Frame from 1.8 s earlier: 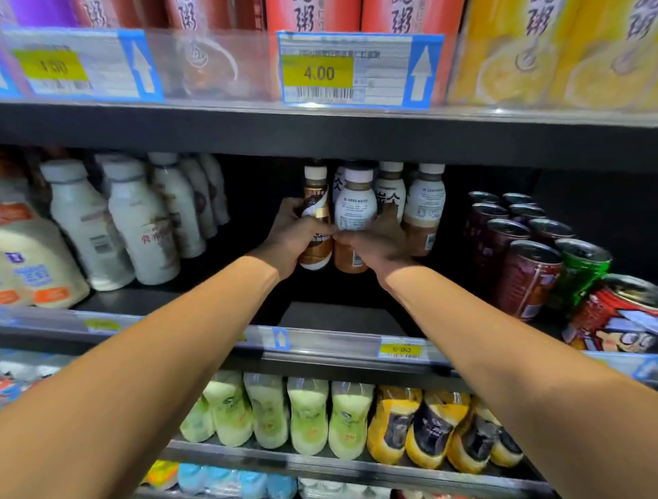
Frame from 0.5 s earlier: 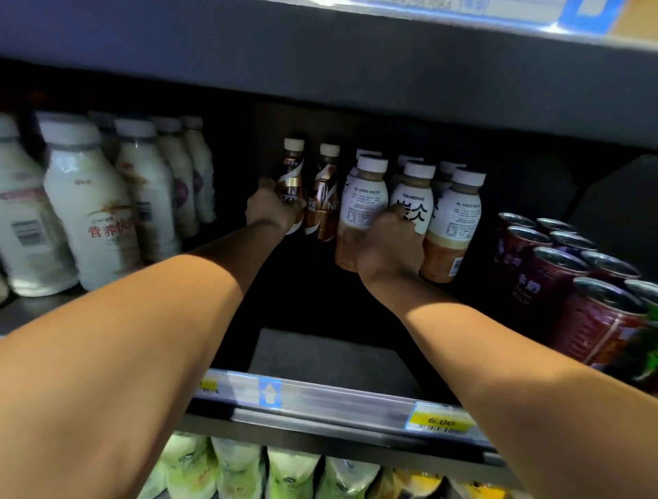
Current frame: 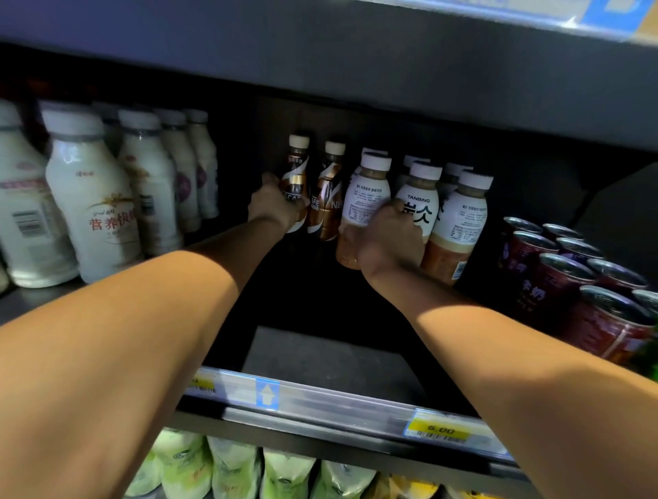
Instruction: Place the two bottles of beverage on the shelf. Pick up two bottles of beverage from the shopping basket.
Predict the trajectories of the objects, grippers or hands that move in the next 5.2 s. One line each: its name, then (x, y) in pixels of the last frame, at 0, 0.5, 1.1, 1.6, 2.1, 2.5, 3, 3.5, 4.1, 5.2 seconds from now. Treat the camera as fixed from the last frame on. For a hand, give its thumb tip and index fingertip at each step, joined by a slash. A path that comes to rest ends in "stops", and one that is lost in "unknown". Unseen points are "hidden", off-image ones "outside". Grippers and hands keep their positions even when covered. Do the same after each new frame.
left hand: (306, 199)/(279, 185) (293, 195)/(272, 192) outside unknown
right hand: (345, 223)/(388, 209) (352, 231)/(379, 241) unknown

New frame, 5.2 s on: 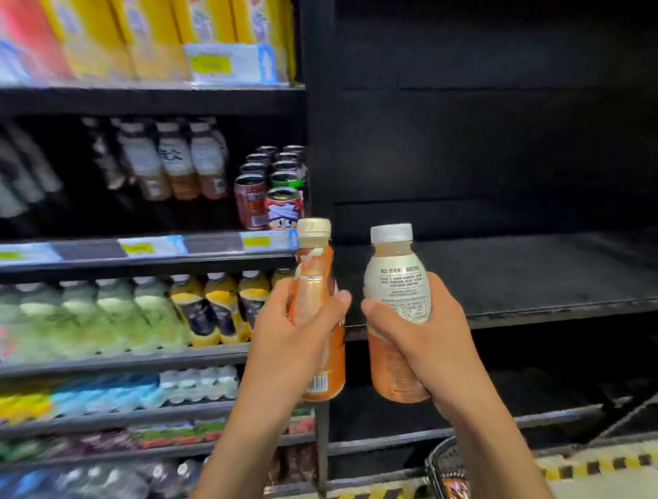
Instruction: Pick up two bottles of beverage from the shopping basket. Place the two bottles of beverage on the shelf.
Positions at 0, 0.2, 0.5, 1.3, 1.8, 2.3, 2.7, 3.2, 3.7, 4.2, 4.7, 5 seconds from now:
brown Nescafe coffee bottle: (317, 309) (112, 348) outside (8, 190) (83, 170) (112, 162) (119, 160) (120, 161) (110, 164) stops
white-label Tanbing latte bottle: (397, 312) (219, 342) (47, 335) (45, 187) (109, 177) (127, 174) stops
left hand: (348, 289)/(338, 286) (153, 311)/(151, 314) outside (23, 177)/(12, 186) (101, 183)/(90, 168) (122, 174)/(118, 159) (130, 171)/(129, 161) (130, 170)/(125, 160) (109, 180)/(117, 183) (129, 240)/(148, 245) (421, 485)/(427, 479) outside
right hand: (363, 304)/(387, 282) (181, 336)/(214, 303) (6, 325)/(50, 293) (14, 170)/(50, 182) (80, 180)/(114, 171) (106, 176)/(142, 163) (109, 176)/(139, 163) (109, 173)/(144, 161) (112, 168)/(148, 176) (167, 261)/(193, 277) outside outside

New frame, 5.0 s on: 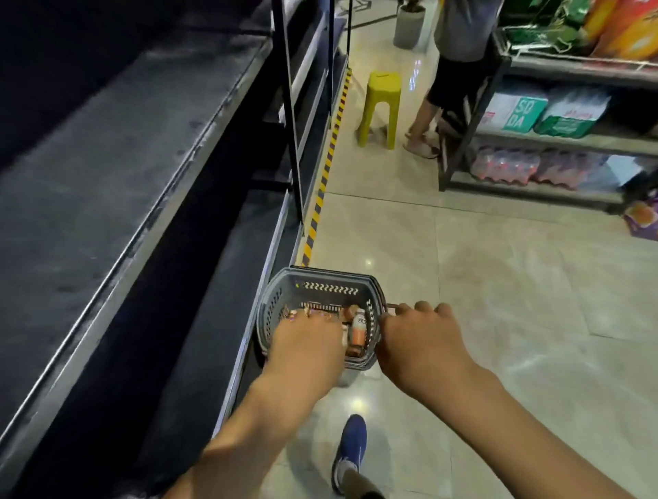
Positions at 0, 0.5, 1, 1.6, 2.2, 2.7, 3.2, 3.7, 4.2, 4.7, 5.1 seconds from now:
brown Nescafe coffee bottle: hidden hidden (308, 329) (312, 334) (323, 260) (291, 161) hidden hidden hidden hidden hidden
white-label Tanbing latte bottle: hidden (321, 334) (321, 334) (323, 331) (350, 262) (349, 160) outside hidden hidden hidden hidden
left hand: (335, 335)/(331, 325) (320, 301)/(319, 304) (315, 323)/(306, 320) (323, 319)/(313, 328) (338, 260)/(323, 257) (321, 167)/(292, 152) outside unknown
right hand: (382, 336)/(383, 317) (341, 308)/(347, 299) (321, 333)/(325, 332) (317, 335)/(330, 332) (334, 267)/(349, 267) (326, 180)/(346, 156) outside unknown

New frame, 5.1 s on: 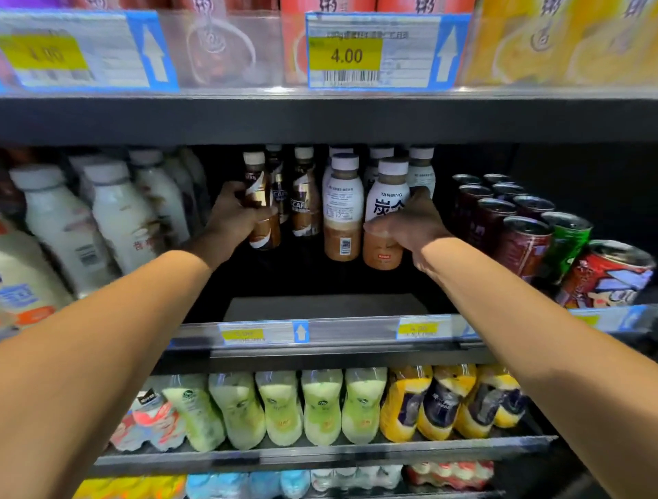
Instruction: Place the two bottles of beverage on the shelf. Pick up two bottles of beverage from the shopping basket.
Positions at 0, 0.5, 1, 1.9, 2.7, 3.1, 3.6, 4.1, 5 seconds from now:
brown Nescafe coffee bottle: (259, 202) (271, 193) (273, 192) (273, 186) stops
left hand: (277, 212)/(250, 189) (288, 198)/(273, 195) (288, 197)/(276, 194) (544, 384)/(497, 362) outside outside outside outside outside
right hand: (363, 226)/(394, 202) (358, 222)/(386, 197) (363, 221)/(392, 196) (593, 391)/(596, 384) outside outside outside outside outside

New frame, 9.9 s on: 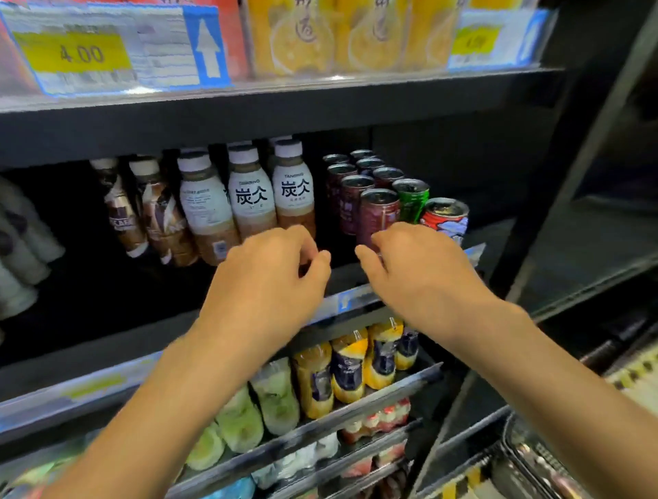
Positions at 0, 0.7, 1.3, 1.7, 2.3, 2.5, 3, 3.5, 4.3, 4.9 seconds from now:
purple and orange Nescafe bottle: hidden hidden hidden (587, 432) (521, 454) (523, 459) (586, 465) outside outside (397, 469)
white-label Tanbing latte bottle: hidden outside outside outside outside outside outside outside outside (584, 406)
left hand: (332, 242)/(322, 255) outside outside (603, 460)/(594, 457) (536, 472)/(514, 451) (538, 473)/(514, 455) (600, 476)/(586, 470) outside outside (474, 426)/(429, 432)
right hand: (353, 237)/(374, 258) outside outside outside outside outside outside outside outside (525, 408)/(530, 348)

